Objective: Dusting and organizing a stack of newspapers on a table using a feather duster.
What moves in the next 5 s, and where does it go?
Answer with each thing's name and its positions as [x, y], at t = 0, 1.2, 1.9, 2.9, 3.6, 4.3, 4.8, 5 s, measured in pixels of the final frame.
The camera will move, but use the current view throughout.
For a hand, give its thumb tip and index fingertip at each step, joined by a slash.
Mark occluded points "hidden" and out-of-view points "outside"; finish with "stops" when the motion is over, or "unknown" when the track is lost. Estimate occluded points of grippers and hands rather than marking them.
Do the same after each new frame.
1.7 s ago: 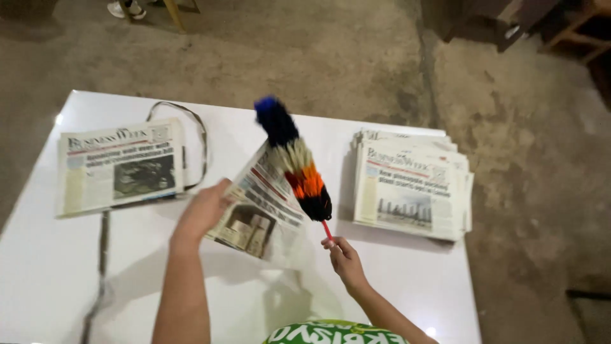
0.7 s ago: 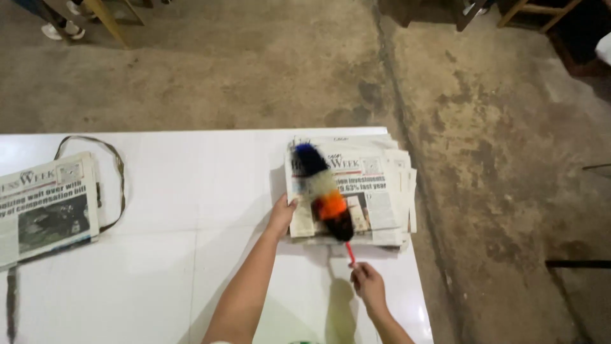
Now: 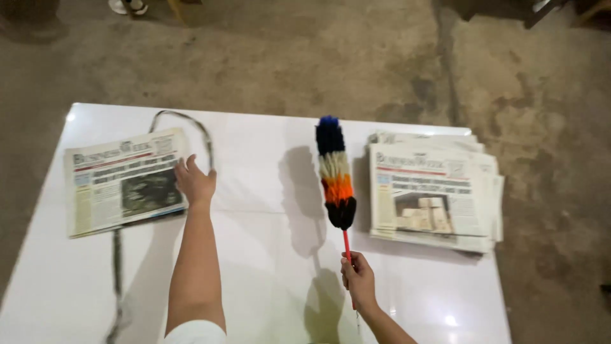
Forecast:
multicolored feather duster: [337, 188] [257, 161] [301, 217] [337, 185] [267, 198] [330, 208] [264, 219] [286, 182]
newspaper with 'Agonizing wait over' headline: [127, 182] [178, 219] [211, 213] [267, 201] [283, 205] stops
left hand: [216, 171]/[200, 158] [179, 219]/[181, 203] [162, 244]/[158, 235] [230, 212]/[218, 189] [222, 201]/[212, 181] [219, 214]/[211, 188] [221, 228]/[215, 198] [227, 235]/[217, 200]
right hand: [346, 259]/[343, 256] [272, 215]/[266, 222] [306, 287]/[312, 272] [345, 253]/[345, 242] [306, 259]/[302, 241] [337, 276]/[341, 261] [304, 273]/[301, 255] [313, 241]/[314, 222]

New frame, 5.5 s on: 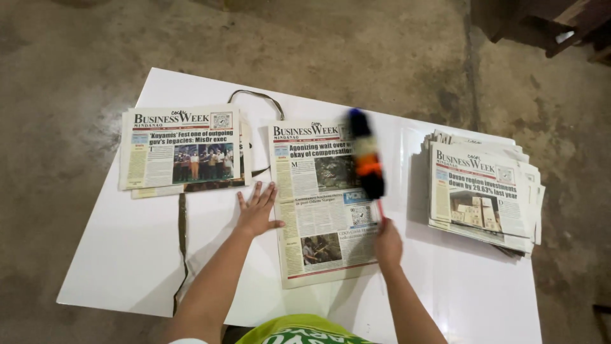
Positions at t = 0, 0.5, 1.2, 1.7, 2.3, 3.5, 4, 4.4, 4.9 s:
multicolored feather duster: [368, 165] [396, 177] [401, 173] [404, 169] [411, 154] [473, 159] [267, 216] [389, 175] [314, 191]
newspaper with 'Agonizing wait over' headline: [325, 199] [325, 199] [318, 198] [316, 212] [313, 214] [312, 180] [316, 195] [317, 197] [312, 199]
left hand: [285, 223]/[276, 188] [288, 214]/[284, 181] [359, 231]/[357, 211] [351, 237]/[352, 220] [360, 240]/[354, 221] [213, 228]/[205, 206] [221, 223]/[222, 210] [216, 223]/[218, 210] [221, 215]/[210, 222]
right hand: [382, 227]/[381, 220] [376, 240]/[388, 244] [355, 237]/[366, 241] [354, 233]/[365, 246] [344, 242]/[373, 224] [425, 216]/[433, 218] [319, 263]/[304, 242] [391, 235]/[395, 211] [365, 244]/[354, 229]

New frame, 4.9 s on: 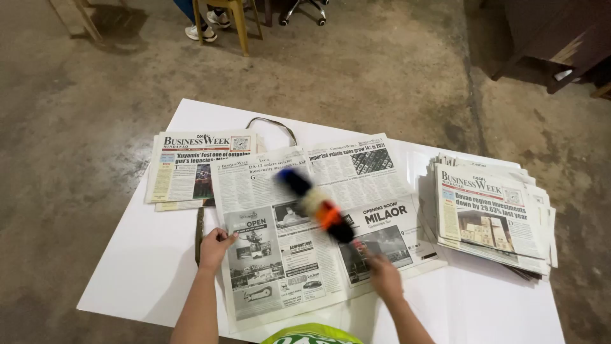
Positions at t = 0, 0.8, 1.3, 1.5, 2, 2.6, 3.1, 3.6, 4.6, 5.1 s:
multicolored feather duster: [325, 213] [415, 212] [445, 204] [445, 195] [441, 176] [464, 185] [419, 181] [425, 188] [274, 205] [381, 196]
newspaper with 'Agonizing wait over' headline: [323, 223] [314, 221] [313, 217] [308, 220] [302, 225] [304, 230] [303, 234] [298, 235] [316, 205] [324, 206]
left hand: [235, 235]/[226, 241] [242, 227]/[239, 211] [319, 281]/[330, 261] [321, 273]/[327, 258] [385, 231]/[385, 220] [366, 242]/[368, 235] [364, 256]/[357, 251] [326, 226]/[324, 220] [277, 240]/[278, 225] [240, 252]/[230, 259]
right hand: [375, 265]/[364, 250] [409, 268]/[419, 279] [425, 263]/[429, 272] [427, 256]/[431, 270] [384, 252]/[400, 257] [392, 253]/[405, 259] [371, 259]/[383, 261] [389, 262]/[393, 254] [276, 277]/[299, 283] [360, 253]/[367, 257]

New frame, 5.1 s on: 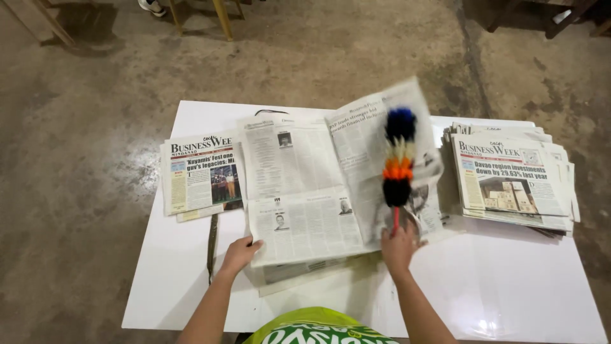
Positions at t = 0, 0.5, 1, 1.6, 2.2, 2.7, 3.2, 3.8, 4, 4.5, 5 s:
multicolored feather duster: [398, 172] [419, 181] [303, 222] [371, 165] [434, 156] [440, 183] [443, 167] [427, 148] [403, 154] [405, 198] [328, 211]
newspaper with 'Agonizing wait over' headline: [342, 189] [356, 197] [335, 205] [332, 210] [333, 205] [332, 207] [337, 206] [330, 227] [336, 232] [322, 222] [325, 226]
left hand: [266, 245]/[257, 253] [276, 229]/[249, 218] [257, 254]/[255, 260] [254, 252]/[247, 246] [253, 243]/[243, 244] [245, 248]/[238, 247] [248, 233]/[231, 222] [331, 209]/[314, 194] [385, 227]/[366, 194] [223, 231]/[216, 234] [229, 251]/[221, 255]
right hand: [384, 231]/[391, 234] [402, 237]/[404, 241] [352, 263]/[343, 244] [393, 224]/[389, 204] [435, 214]/[433, 197] [457, 241]/[462, 225] [433, 220]/[448, 222] [397, 238]/[418, 243] [380, 248]/[395, 254] [408, 250]/[403, 251] [383, 256]/[368, 237]

